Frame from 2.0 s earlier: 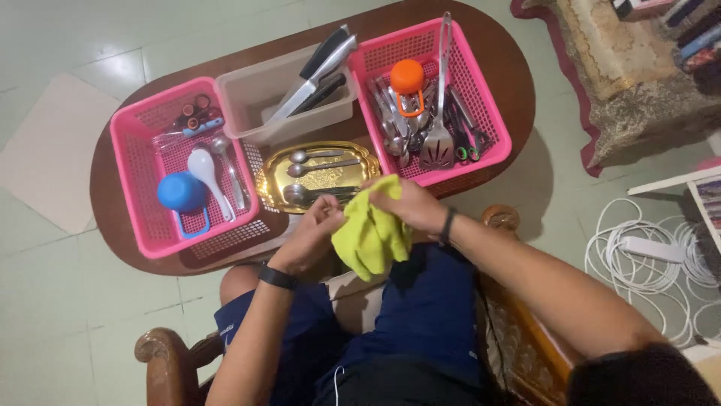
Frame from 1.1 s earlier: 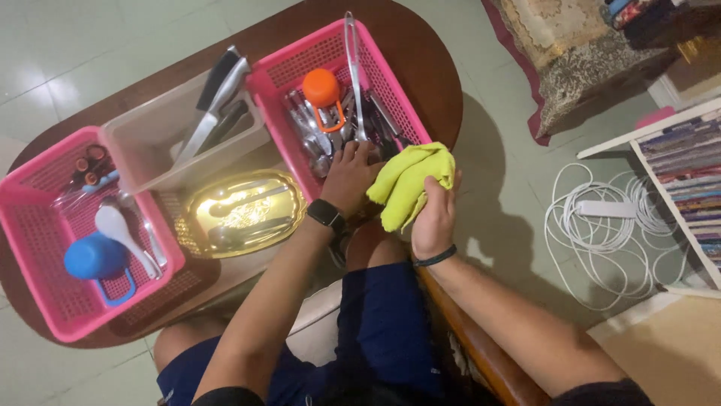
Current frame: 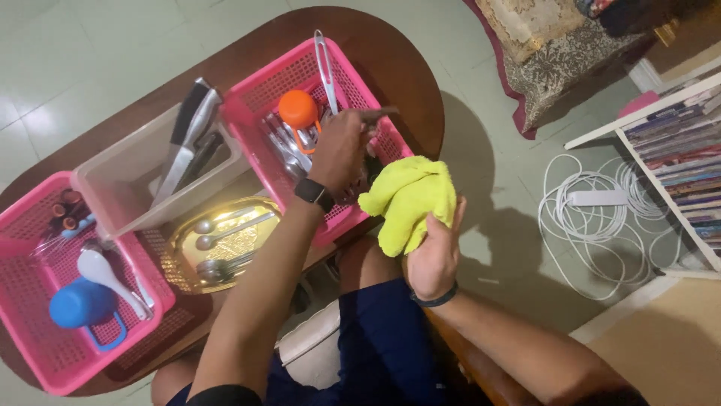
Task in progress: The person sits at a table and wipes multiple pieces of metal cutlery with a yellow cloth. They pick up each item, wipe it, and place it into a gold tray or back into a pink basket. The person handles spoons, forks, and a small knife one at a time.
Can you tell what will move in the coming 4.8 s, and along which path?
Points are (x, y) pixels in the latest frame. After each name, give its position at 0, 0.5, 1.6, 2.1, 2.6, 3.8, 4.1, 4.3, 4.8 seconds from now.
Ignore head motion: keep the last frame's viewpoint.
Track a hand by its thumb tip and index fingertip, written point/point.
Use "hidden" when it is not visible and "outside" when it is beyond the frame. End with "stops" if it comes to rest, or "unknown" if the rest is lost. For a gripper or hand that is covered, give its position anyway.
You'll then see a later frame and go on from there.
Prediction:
yellow cloth: (410, 201) (317, 266) outside outside outside outside outside outside outside
metal Y-shaped peeler: (370, 116) (226, 300) outside outside outside outside outside outside outside
left hand: (378, 134)/(384, 121) (216, 314)/(230, 313) outside outside outside outside outside outside outside
right hand: (434, 217)/(448, 195) (353, 256)/(343, 225) outside/(212, 371) outside outside outside outside outside outside

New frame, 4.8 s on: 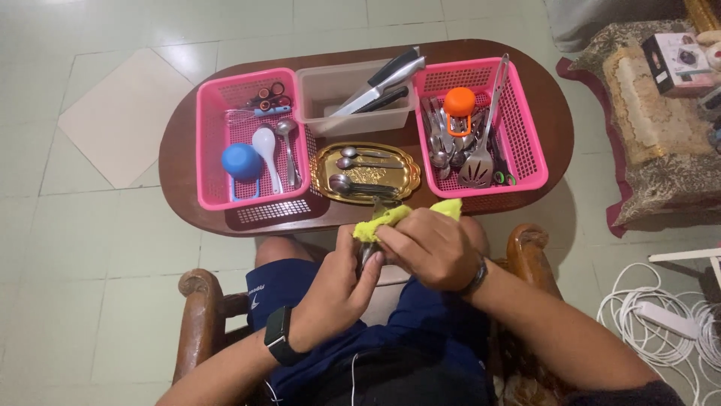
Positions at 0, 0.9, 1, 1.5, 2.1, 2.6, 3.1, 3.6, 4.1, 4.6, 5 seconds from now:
yellow cloth: (389, 222) (401, 213) (403, 211) (383, 232) (363, 206) (384, 206) (388, 190) (410, 187) (361, 210) (372, 197) (378, 193)
metal Y-shaped peeler: (371, 239) (368, 235) (364, 230) (368, 221) (377, 223) (388, 217) (387, 210) (379, 217) (375, 213) (395, 191) (402, 187)
left hand: (380, 257)/(372, 241) (377, 254)/(374, 235) (369, 251)/(368, 226) (367, 256)/(369, 239) (371, 246)/(372, 232) (388, 254)/(403, 237) (375, 228)/(364, 253) (359, 232)/(351, 239) (371, 235)/(370, 223) (380, 240)/(386, 236) (378, 239)/(386, 239)
right hand: (381, 248)/(380, 230) (388, 235)/(384, 225) (389, 234)/(390, 223) (382, 247)/(384, 235) (386, 219)/(392, 221) (420, 188)/(420, 191) (432, 167)/(428, 167) (445, 153)/(444, 153) (383, 209)/(388, 208) (391, 206)/(397, 206) (399, 198)/(406, 197)

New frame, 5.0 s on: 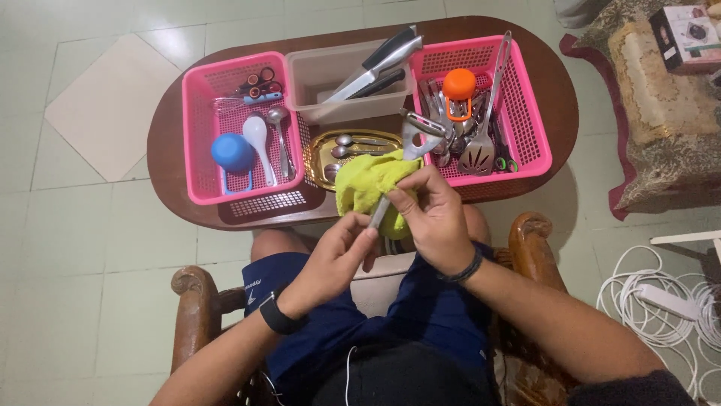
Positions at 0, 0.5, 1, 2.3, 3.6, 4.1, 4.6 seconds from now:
yellow cloth: (372, 186) (376, 185) (359, 240) (361, 270) (372, 250) stops
metal Y-shaped peeler: (398, 178) (399, 180) (347, 188) (293, 187) (202, 131) stops
left hand: (373, 234)/(382, 233) (369, 224)/(395, 235) (351, 209)/(346, 216) (295, 180)/(302, 194) (210, 158)/(203, 133) (217, 158)/(213, 148) (229, 169)/(212, 140)
right hand: (395, 190)/(402, 189) (398, 191)/(401, 189) (356, 236)/(358, 234) (354, 252)/(356, 248) (367, 240)/(373, 240) stops

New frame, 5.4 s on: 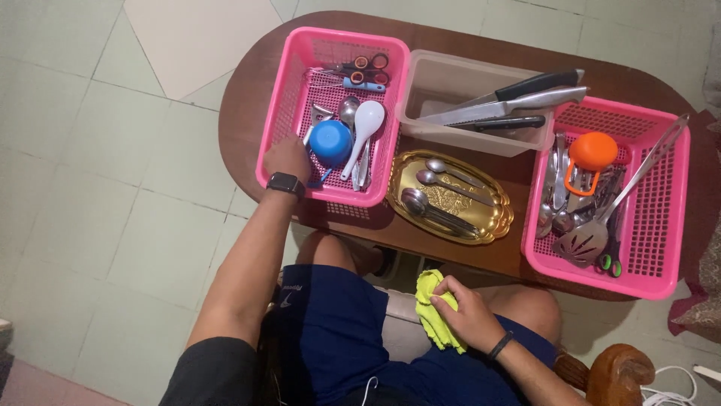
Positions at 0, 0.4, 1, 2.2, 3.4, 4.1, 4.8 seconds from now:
metal Y-shaped peeler: (314, 124) (309, 90) (352, 84) (351, 91) stops
white plastic rice paddle: (364, 130) (364, 130) (364, 130) (367, 124) (353, 122) (346, 120) (344, 118)
large steel serving spoon: (350, 117) (350, 117) (350, 117) (350, 117) (350, 117) (350, 117) (374, 125)
left hand: (296, 150)/(296, 152) (284, 122)/(286, 114) (325, 89)/(331, 80) (381, 153)/(350, 153) (353, 139)/(342, 140) (359, 154)/(352, 159) (370, 150)/(364, 157)

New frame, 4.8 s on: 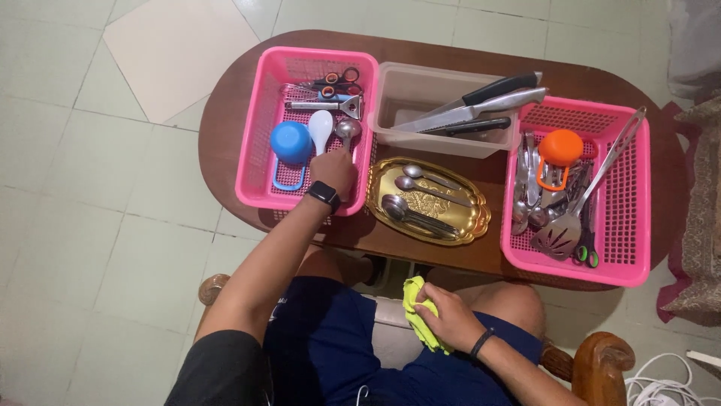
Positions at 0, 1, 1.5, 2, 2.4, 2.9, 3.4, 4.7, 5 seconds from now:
yellow cloth: (420, 314) (420, 314) (424, 307) (491, 323) (539, 314) (571, 306) (497, 333) (487, 323) (489, 322)
left hand: (347, 160)/(342, 167) (325, 161)/(331, 159) (396, 197)/(396, 185) (488, 293)/(477, 286) (512, 299)/(517, 298) (534, 326)/(539, 285) (502, 339)/(497, 311) (427, 203)/(429, 200) (422, 193)/(423, 187)
right hand: (416, 307)/(421, 306) (416, 308)/(421, 305) (420, 298)/(424, 285) (528, 317)/(512, 281) (568, 314)/(553, 287) (605, 293)/(607, 290) (514, 342)/(530, 298) (492, 317)/(491, 307) (496, 315)/(497, 312)

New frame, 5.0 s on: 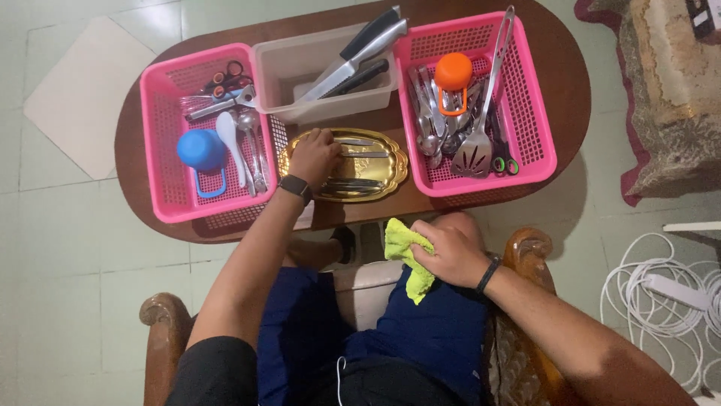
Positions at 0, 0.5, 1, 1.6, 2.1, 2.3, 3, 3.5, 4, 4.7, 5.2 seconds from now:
yellow cloth: (409, 255) (408, 251) (408, 243) (409, 227) (411, 234) (409, 235) (368, 255) (385, 232) (424, 244) (403, 231) (359, 223)
left hand: (338, 159)/(335, 153) (337, 161)/(333, 154) (342, 185)/(338, 177) (385, 206)/(398, 202) (407, 251)/(403, 237) (389, 242)/(396, 238) (320, 252)/(328, 237) (309, 216)/(319, 212) (382, 271)/(358, 246) (346, 249)/(337, 233) (272, 218)/(272, 211)
right hand: (412, 247)/(415, 243) (412, 248)/(414, 241) (416, 237)/(412, 232) (438, 233)/(417, 197) (420, 228)/(414, 217) (425, 228)/(422, 225) (425, 242)/(420, 234) (461, 201)/(456, 197) (473, 192)/(479, 174) (452, 202)/(467, 168) (448, 201)/(454, 190)

